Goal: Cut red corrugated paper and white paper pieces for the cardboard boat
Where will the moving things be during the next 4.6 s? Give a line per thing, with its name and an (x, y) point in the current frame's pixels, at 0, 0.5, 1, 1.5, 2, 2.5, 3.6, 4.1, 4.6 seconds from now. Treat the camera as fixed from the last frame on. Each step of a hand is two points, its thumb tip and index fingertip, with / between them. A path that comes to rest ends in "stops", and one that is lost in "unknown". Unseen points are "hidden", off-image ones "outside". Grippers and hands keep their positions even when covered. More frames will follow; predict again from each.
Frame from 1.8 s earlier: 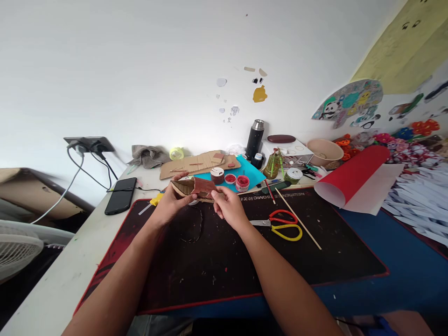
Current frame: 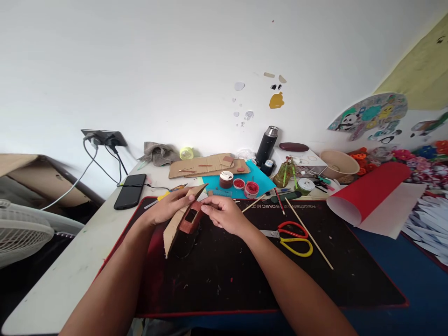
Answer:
cardboard boat with reddish-brown canopy: (183, 222) (187, 222) (191, 220) (187, 197) (197, 181) (212, 183) stops
left hand: (197, 194)/(201, 198) (201, 196)/(203, 201) (205, 196)/(206, 197) (180, 177)/(189, 174) (184, 180)/(186, 175) (185, 180)/(191, 177) (193, 184)/(191, 182) (191, 183)/(188, 179) (190, 182)/(188, 181)
right hand: (199, 207)/(199, 208) (202, 204)/(201, 208) (204, 203)/(202, 209) (234, 182)/(224, 187) (230, 183)/(223, 190) (237, 181)/(238, 196) (236, 182)/(237, 194) (234, 183)/(233, 191) (233, 183)/(232, 191)

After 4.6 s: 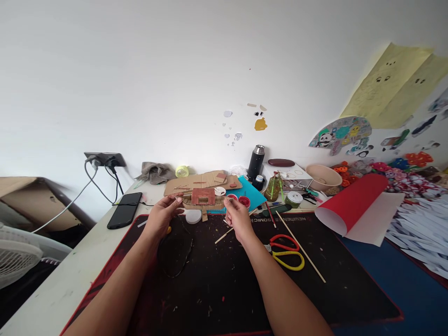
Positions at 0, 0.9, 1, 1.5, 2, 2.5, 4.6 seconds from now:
cardboard boat with reddish-brown canopy: (203, 200) (206, 201) (207, 202) (206, 201) (204, 200) (199, 200) (187, 201)
right hand: (223, 197)/(223, 206) (229, 193)/(232, 208) (229, 193)/(232, 208) (228, 194)/(230, 206) (224, 197)/(224, 205) (224, 196)/(220, 202) (221, 200)/(214, 210)

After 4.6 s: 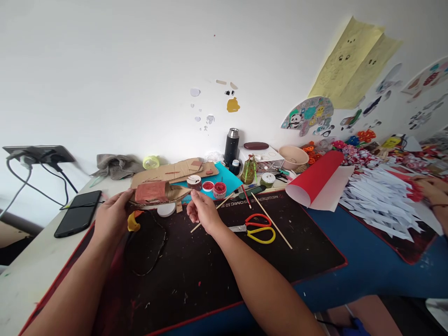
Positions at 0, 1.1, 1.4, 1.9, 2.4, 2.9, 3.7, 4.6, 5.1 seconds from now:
cardboard boat with reddish-brown canopy: (152, 194) (159, 199) (157, 199) (160, 198) (167, 197) (170, 194) (172, 200) stops
right hand: (191, 188)/(187, 200) (190, 189)/(183, 195) (189, 189)/(183, 196) (191, 188)/(185, 195) (197, 183)/(190, 191) (199, 183)/(197, 195) (200, 185)/(196, 194) (198, 190)/(198, 199) (198, 191)/(194, 196)

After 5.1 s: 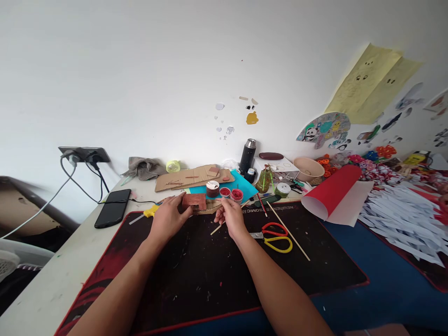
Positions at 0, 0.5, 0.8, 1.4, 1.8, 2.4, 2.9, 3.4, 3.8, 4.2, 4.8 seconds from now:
cardboard boat with reddish-brown canopy: (195, 203) (197, 203) (198, 201) (201, 202) (200, 200) (198, 213) (202, 211) stops
left hand: (189, 205)/(185, 193) (193, 205)/(187, 191) (179, 193)/(177, 189) (187, 201)/(181, 207) (184, 205)/(178, 208) (183, 229)/(182, 233) (191, 231)/(195, 232) (189, 226)/(191, 229) (192, 225)/(193, 226) (189, 206)/(186, 209) (195, 223)/(186, 215)
right hand: (220, 196)/(214, 200) (221, 195)/(216, 198) (223, 194)/(217, 197) (227, 190)/(220, 195) (227, 190)/(222, 194) (241, 193)/(232, 199) (214, 225)/(208, 233) (211, 232)/(207, 234) (214, 229)/(213, 234) (222, 202)/(219, 208) (233, 187)/(229, 193)

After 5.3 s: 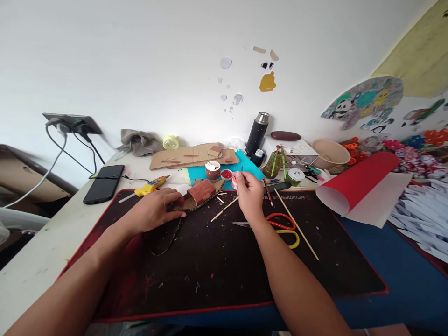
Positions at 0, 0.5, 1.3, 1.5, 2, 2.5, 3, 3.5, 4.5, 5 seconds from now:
left hand: (186, 212)/(180, 208) (192, 219)/(183, 217) (173, 178)/(171, 183) (178, 171)/(176, 172) (200, 200)/(206, 177) (199, 202)/(209, 179) (200, 202)/(209, 181) (200, 201)/(208, 180) (198, 201)/(207, 181) (199, 204)/(203, 176)

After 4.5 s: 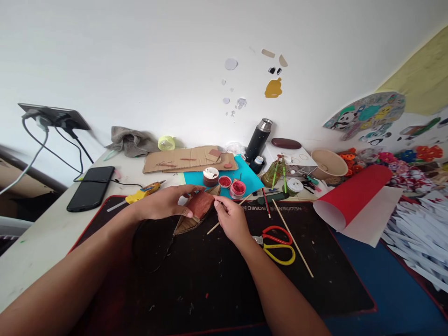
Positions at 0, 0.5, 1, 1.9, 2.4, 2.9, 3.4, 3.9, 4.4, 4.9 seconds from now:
cardboard boat with reddish-brown canopy: (199, 206) (199, 207) (198, 210) (202, 247) (201, 238) stops
left hand: (195, 213)/(204, 189) (196, 218)/(201, 185) (197, 220)/(202, 192) (190, 243)/(220, 240) (162, 173)/(168, 168) (179, 159)/(181, 159) (208, 165)/(206, 159) unknown
right hand: (214, 199)/(209, 197) (214, 201)/(209, 195) (222, 197)/(214, 194) (225, 195)/(218, 194) (222, 199)/(214, 197) (218, 203)/(208, 200) (214, 206)/(204, 202) (219, 205)/(208, 200) (236, 192)/(227, 189) (217, 177)/(210, 180)

